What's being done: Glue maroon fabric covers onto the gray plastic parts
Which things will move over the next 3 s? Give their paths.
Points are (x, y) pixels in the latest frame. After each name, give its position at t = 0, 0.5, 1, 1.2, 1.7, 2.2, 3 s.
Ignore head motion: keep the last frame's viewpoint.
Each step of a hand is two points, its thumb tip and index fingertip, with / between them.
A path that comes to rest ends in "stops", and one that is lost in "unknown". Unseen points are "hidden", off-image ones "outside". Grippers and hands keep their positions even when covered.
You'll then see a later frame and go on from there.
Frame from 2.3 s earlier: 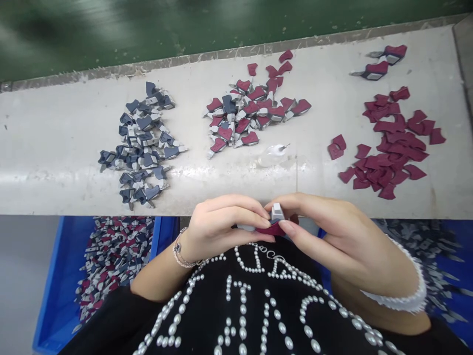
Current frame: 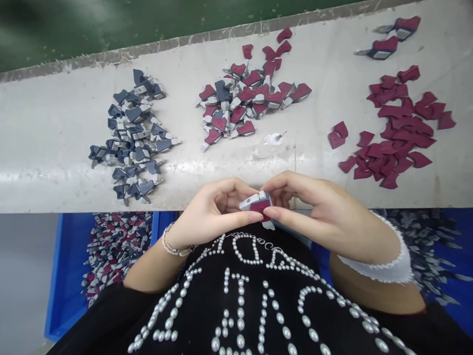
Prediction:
gray plastic part with maroon cover: (256, 203) (259, 203) (265, 194) (267, 195) (259, 201) (259, 206) (262, 202)
left hand: (261, 223)/(259, 202) (264, 214)/(257, 201) (265, 204)/(260, 184) (262, 211)/(263, 191) (260, 208)/(261, 193) (259, 215)/(264, 204) (268, 212)/(263, 202)
right hand: (265, 210)/(264, 204) (264, 199)/(263, 204) (266, 204)/(261, 185) (271, 203)/(267, 189) (277, 207)/(262, 206) (274, 208)/(262, 211) (274, 208)/(256, 196)

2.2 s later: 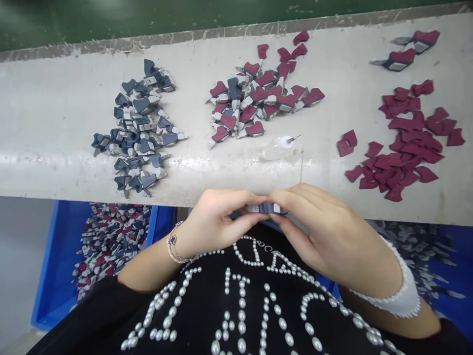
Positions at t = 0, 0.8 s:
right hand: (281, 211)/(268, 213) (281, 211)/(263, 197)

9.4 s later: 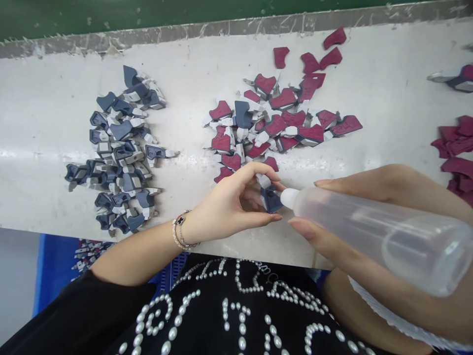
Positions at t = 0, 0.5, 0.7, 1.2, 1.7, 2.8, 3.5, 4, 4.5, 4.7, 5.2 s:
gray and navy plastic part: (270, 195) (268, 190) (267, 191) (267, 211) (282, 214) (276, 209) (284, 211) (291, 227) (290, 227) (289, 226) (285, 220)
maroon fabric cover: hidden (388, 179) (388, 179) (397, 180) (402, 180) (288, 220) (287, 217) (292, 236) (292, 236) (291, 235) (286, 227)
clear glue bottle with needle tip: hidden hidden hidden (367, 187) (314, 182) stops
left hand: (284, 223)/(281, 187) (281, 214)/(273, 177) (279, 221)/(269, 178) (279, 252)/(263, 195) (292, 243)/(280, 209) (279, 215)/(274, 210) (289, 231)/(283, 216) (292, 249)/(295, 232) (291, 250)/(296, 234) (292, 249)/(295, 233) (292, 240)/(285, 226)

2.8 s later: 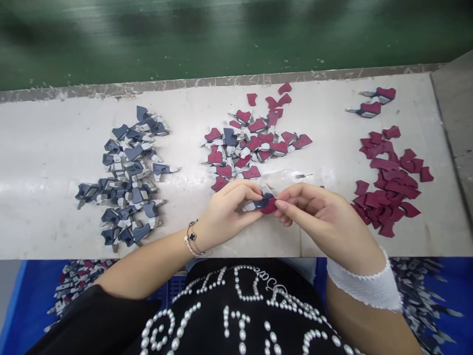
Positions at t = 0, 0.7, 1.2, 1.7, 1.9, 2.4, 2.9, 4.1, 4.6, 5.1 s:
gray and navy plastic part: (262, 203) (267, 203) (272, 212) (272, 213) (271, 212) (267, 207) (267, 205) (275, 219) (273, 223) (223, 152)
maroon fabric cover: (270, 206) (269, 206) (273, 217) (273, 217) (272, 216) (268, 210) (267, 208) (276, 225) (273, 230) (226, 152)
left hand: (265, 208)/(260, 203) (273, 217)/(266, 205) (276, 229)/(275, 213) (275, 228)/(275, 213) (275, 228)/(274, 213) (273, 219)/(266, 207) (271, 220)/(264, 203) (271, 237)/(271, 234) (271, 241)/(269, 243) (229, 161)/(218, 175)
right hand: (275, 200)/(275, 204) (279, 202)/(283, 208) (279, 208)/(268, 211) (281, 208)/(281, 221) (281, 208)/(281, 222) (276, 218)/(268, 207) (273, 212)/(271, 209) (280, 232)/(274, 224) (287, 239)/(270, 225) (309, 199)/(330, 211)

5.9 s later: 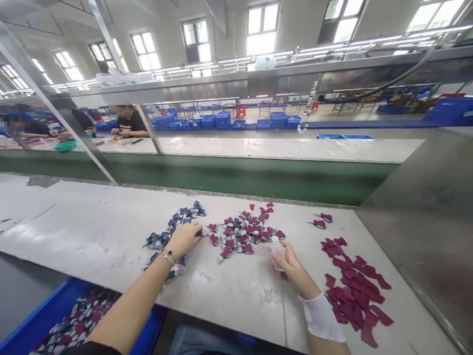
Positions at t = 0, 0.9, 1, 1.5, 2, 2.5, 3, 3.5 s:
gray and navy plastic part: (199, 233) (245, 255) (246, 257) (247, 262) (248, 266) (249, 266) stops
clear glue bottle with needle tip: (277, 252) (276, 249) (276, 249) (271, 252) (265, 252) (266, 252) (264, 256) (265, 258)
left hand: (205, 235)/(203, 230) (252, 267)/(246, 253) (253, 267)/(247, 254) (254, 272)/(248, 258) (255, 279)/(249, 260) (254, 275)/(249, 260) stops
right hand: (273, 248)/(269, 246) (279, 251)/(270, 248) (277, 256)/(268, 248) (255, 256)/(266, 252) (249, 254)/(261, 254) (248, 254)/(261, 254) (249, 257)/(259, 257) (249, 258)/(259, 260)

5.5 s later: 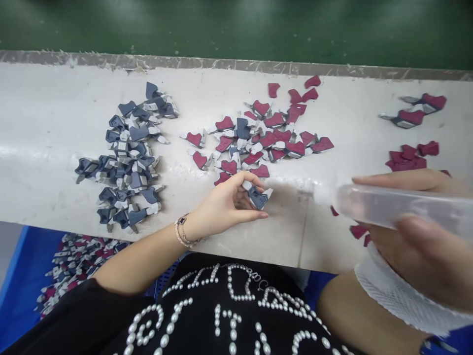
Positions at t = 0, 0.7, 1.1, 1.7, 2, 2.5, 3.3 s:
gray and navy plastic part: (257, 196) (263, 205) (269, 215) (273, 219) (273, 219) (271, 222) (275, 232)
maroon fabric cover: (335, 211) (336, 203) (315, 229) (280, 226) (277, 221) (274, 224) (278, 235)
clear glue bottle with needle tip: (403, 209) (311, 188) stops
left hand: (267, 217)/(260, 189) (268, 220)/(261, 201) (277, 229)/(268, 215) (280, 231)/(274, 219) (280, 231)/(275, 218) (278, 236)/(275, 222) (280, 247)/(277, 236)
right hand: (373, 204)/(357, 187) (334, 203)/(338, 200) (314, 229)/(302, 225) (289, 228)/(285, 234) (288, 222)/(288, 228) (286, 221)/(291, 228) (289, 232)/(281, 225)

